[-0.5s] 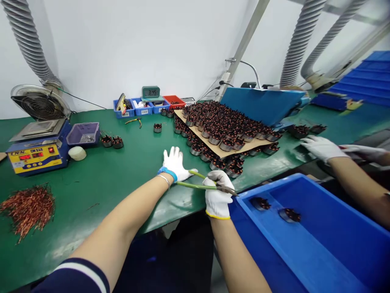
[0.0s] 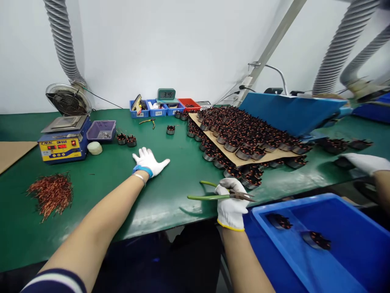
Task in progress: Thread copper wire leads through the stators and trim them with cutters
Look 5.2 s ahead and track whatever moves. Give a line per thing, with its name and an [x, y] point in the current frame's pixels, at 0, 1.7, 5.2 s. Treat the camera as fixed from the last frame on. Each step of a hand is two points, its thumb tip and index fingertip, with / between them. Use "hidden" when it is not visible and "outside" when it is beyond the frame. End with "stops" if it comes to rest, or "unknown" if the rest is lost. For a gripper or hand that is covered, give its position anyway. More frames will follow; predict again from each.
green-handled cutters: [222, 194] [207, 195] [150, 180]
left hand: [166, 159]/[147, 149] [131, 171]/[110, 162] [136, 183]/[131, 166]
right hand: [217, 185]/[221, 184] [205, 183]/[207, 182] unknown

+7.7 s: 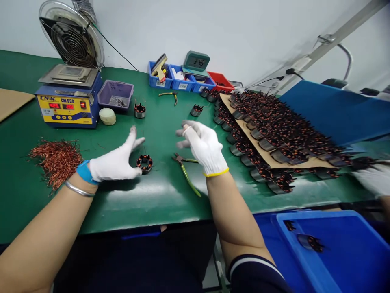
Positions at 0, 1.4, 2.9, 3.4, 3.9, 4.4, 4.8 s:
left hand: [144, 168]/[134, 124] [149, 164]/[147, 161] stops
right hand: [177, 132]/[173, 130] [155, 158]/[160, 161] [157, 163]/[152, 165] [160, 166]/[153, 167] [150, 160]/[153, 164] [154, 166]/[154, 167] [149, 159]/[155, 163]

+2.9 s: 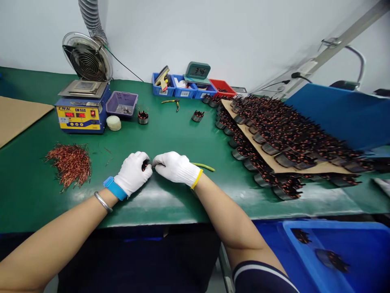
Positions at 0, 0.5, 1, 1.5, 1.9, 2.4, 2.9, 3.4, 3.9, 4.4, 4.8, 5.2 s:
left hand: [148, 164]/[149, 163] [146, 171]/[150, 162] [151, 168]/[149, 162] [150, 168]/[148, 163] [150, 169]/[148, 163] [147, 166]/[148, 163] [149, 163]/[148, 165] [151, 161]/[150, 162] [146, 173]/[142, 163] [149, 162]/[143, 151] [147, 164]/[148, 146] [127, 140]/[128, 138]
right hand: [157, 165]/[153, 167] [160, 168]/[154, 169] [151, 162]/[154, 166] [154, 168]/[154, 169] [150, 161]/[155, 165] [152, 160]/[153, 165] [153, 161]/[155, 166] [152, 169]/[155, 174] [145, 166]/[152, 172] [151, 162]/[153, 167] [156, 159]/[155, 162] [156, 160]/[159, 167]

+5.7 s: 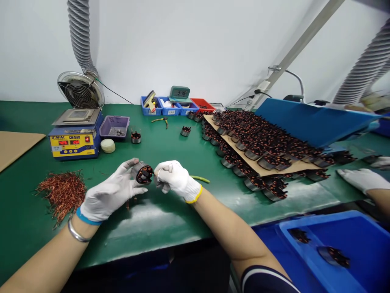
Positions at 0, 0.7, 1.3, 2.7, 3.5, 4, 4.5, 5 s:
copper-wound stator with wire leads: [142, 173] [147, 179] [141, 179] [142, 188] [137, 189] [139, 186] [134, 190] [137, 191]
left hand: [125, 185]/[138, 161] [151, 185]/[152, 188] [131, 167]/[127, 173] [143, 176]/[137, 168] [143, 180]/[139, 184] [150, 190]/[138, 183] [139, 199]/[140, 181] [144, 180]/[144, 181]
right hand: [156, 176]/[155, 179] [152, 184]/[155, 188] [154, 176]/[154, 181] [148, 187]/[154, 192] [137, 207]/[147, 206] [146, 179]/[150, 184] [157, 175]/[160, 175] [158, 179]/[162, 181]

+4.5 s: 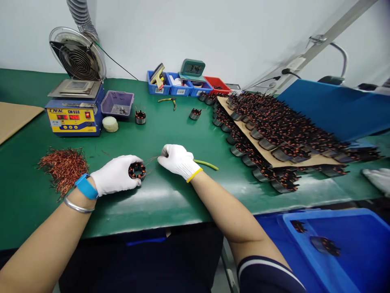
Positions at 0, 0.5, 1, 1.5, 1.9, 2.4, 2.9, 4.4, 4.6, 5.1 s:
copper-wound stator with wire leads: [137, 171] [140, 172] [139, 175] [139, 174] [139, 172] [138, 172] [145, 168] [145, 161] [146, 156] [148, 163]
left hand: [142, 180]/[143, 163] [148, 162]/[147, 163] [147, 160]/[145, 155] [145, 173]/[136, 142] [148, 182]/[139, 173] [147, 181]/[139, 171] [145, 157]/[144, 159] [147, 165]/[145, 152] [141, 161]/[138, 158] [150, 166]/[133, 136]
right hand: [161, 157]/[164, 158] [162, 162]/[166, 165] [165, 166]/[169, 170] [163, 160]/[168, 157] [151, 177]/[150, 175] [152, 173]/[150, 169] [155, 160]/[152, 160] [158, 160]/[158, 159] [159, 160]/[158, 161] [161, 161]/[159, 159]

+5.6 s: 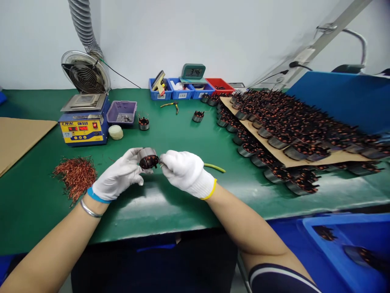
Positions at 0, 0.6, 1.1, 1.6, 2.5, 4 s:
copper-wound stator with wire leads: [148, 159] [154, 170] [147, 174] [141, 171] [147, 175] [153, 169]
left hand: [144, 165]/[148, 154] [151, 178]/[153, 154] [153, 179]/[146, 173] [149, 178]/[143, 172] [153, 184]/[145, 178] [153, 170]/[153, 166]
right hand: [163, 164]/[164, 163] [163, 168]/[162, 167] [158, 176]/[156, 175] [157, 177]/[154, 155] [165, 161]/[160, 145] [163, 164]/[161, 164]

